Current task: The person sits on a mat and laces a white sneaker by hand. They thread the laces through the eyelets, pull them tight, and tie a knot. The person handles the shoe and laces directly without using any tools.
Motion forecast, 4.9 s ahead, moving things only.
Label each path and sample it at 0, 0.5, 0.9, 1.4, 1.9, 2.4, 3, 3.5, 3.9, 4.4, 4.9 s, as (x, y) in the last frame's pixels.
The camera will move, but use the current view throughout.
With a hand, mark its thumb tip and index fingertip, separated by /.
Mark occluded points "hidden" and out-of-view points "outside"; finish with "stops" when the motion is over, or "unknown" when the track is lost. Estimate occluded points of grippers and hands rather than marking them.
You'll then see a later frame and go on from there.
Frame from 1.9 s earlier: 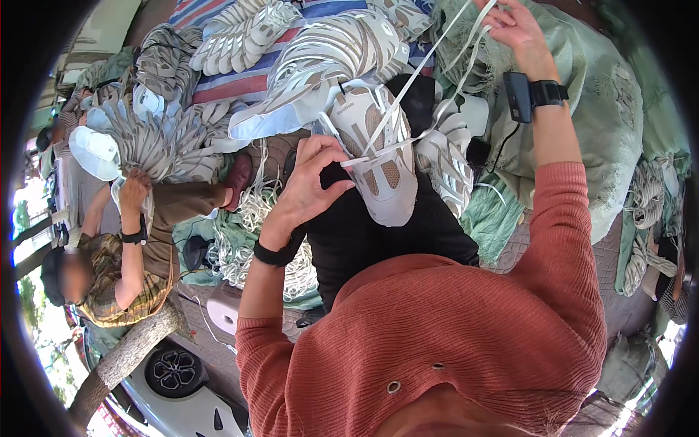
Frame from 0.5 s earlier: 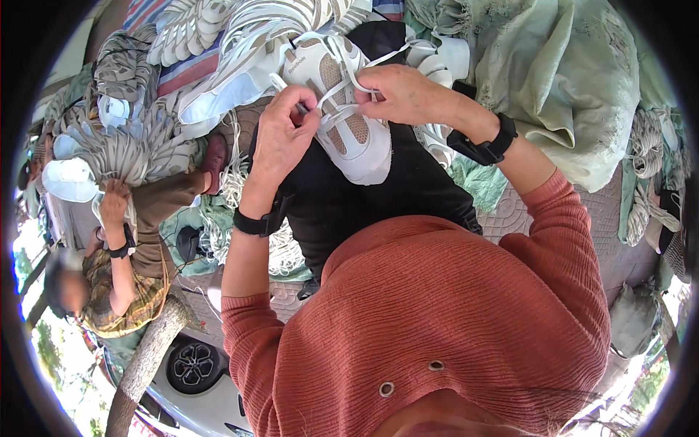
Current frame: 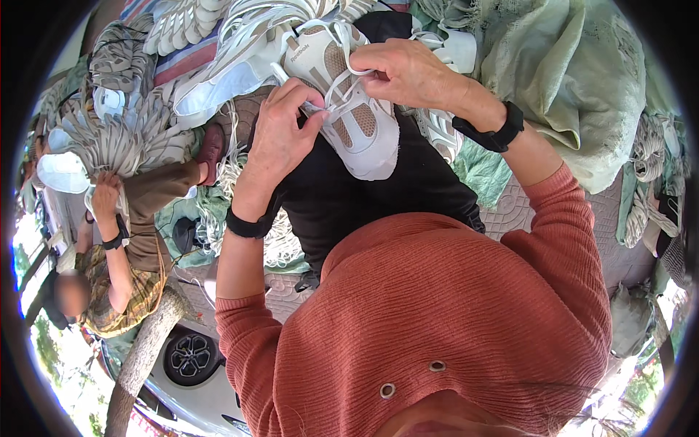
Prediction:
white flat shoelace: (343, 90) (341, 92) (337, 92) (339, 94) (336, 94) (345, 92) (370, 86) (359, 103) (363, 92) (353, 90) (352, 97)
left hand: (321, 117)/(316, 104) (323, 114)/(313, 108) (320, 114)/(315, 106) (324, 115)/(320, 109) (317, 122)/(314, 112) (320, 111)/(315, 100) (308, 99)/(307, 89) (178, 237)/(183, 239) (309, 78)/(304, 71) (332, 97)/(338, 85) (332, 94)/(341, 85)
right hand: (366, 80)/(373, 69) (357, 95)/(359, 86) (351, 94)/(359, 95) (358, 97)/(357, 99) (347, 99)/(353, 97) (367, 85)/(362, 79) (543, 36)/(537, 44) (655, 193)/(655, 189) (447, 57)/(434, 52) (372, 93)/(365, 101) (370, 94)/(366, 93)

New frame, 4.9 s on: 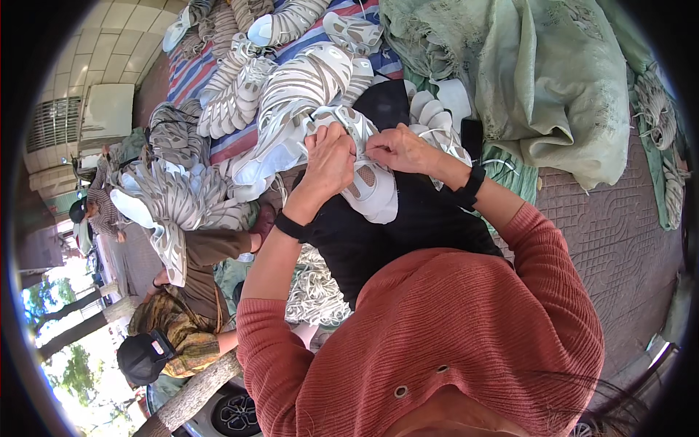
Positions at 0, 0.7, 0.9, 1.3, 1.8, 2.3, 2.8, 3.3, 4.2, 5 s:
white flat shoelace: (362, 160) (368, 165) (370, 165) (369, 165) (329, 177) (331, 174) (356, 151) (351, 166) stops
left hand: (348, 160)/(352, 152) (350, 166)/(358, 158) (354, 155)/(358, 154) (352, 160)/(356, 155) (78, 215)/(73, 212) (157, 208)/(150, 196) (364, 162)/(353, 157) (344, 179)/(337, 173) (351, 173)/(346, 164) (343, 170)/(339, 164)
right hand: (374, 155)/(372, 155) (366, 156)/(353, 139) (375, 159)/(365, 147) (373, 159)/(365, 150) (382, 152)/(370, 153) (383, 148)/(374, 145) (365, 149)/(354, 144) (363, 151)/(349, 148) (368, 152)/(358, 145) (368, 150)/(355, 143)

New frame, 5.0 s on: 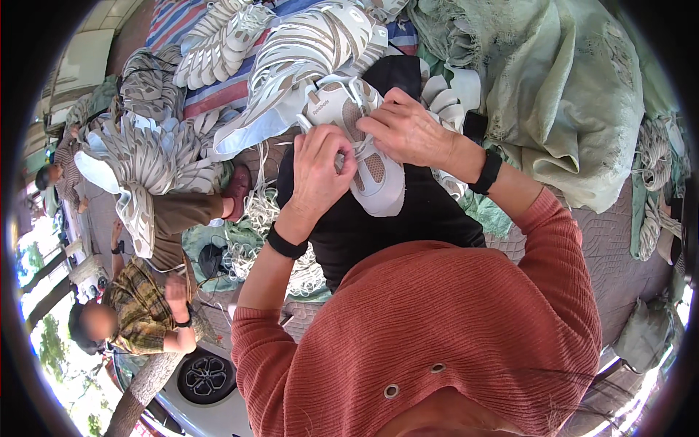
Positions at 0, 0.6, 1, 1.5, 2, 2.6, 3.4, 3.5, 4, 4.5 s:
white flat shoelace: (362, 146) (360, 151) (360, 144) (343, 144) (340, 155) (362, 141) (362, 153) stops
left hand: (348, 153)/(346, 148) (344, 150)/(341, 142) (347, 143)/(345, 135) (282, 122)/(292, 112) (301, 145)/(296, 137) (354, 156)/(356, 150) (350, 163)/(348, 155) (349, 159)/(348, 150) (353, 158)/(350, 148) (340, 143)/(345, 128)
right hand: (380, 136)/(369, 127) (390, 151)/(382, 147) (378, 134)/(378, 125) (394, 130)/(371, 125) (378, 131)/(375, 126) (373, 129)/(360, 127) (376, 141)/(365, 144) (375, 145)/(364, 146) (372, 144)/(372, 139) (378, 147)/(377, 136)

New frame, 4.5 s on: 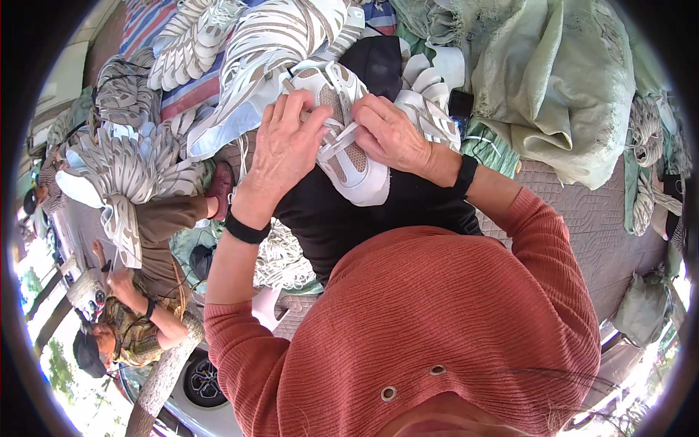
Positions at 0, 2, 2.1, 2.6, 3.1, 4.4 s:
white flat shoelace: (341, 135) (281, 152) (296, 153) (314, 155) (294, 166) hidden
left hand: (319, 131)/(323, 115) (120, 252)/(121, 239) (132, 283)/(131, 272) (175, 334)/(169, 331) unknown
right hand: (361, 132)/(358, 121) (278, 120)/(275, 132) outside unknown

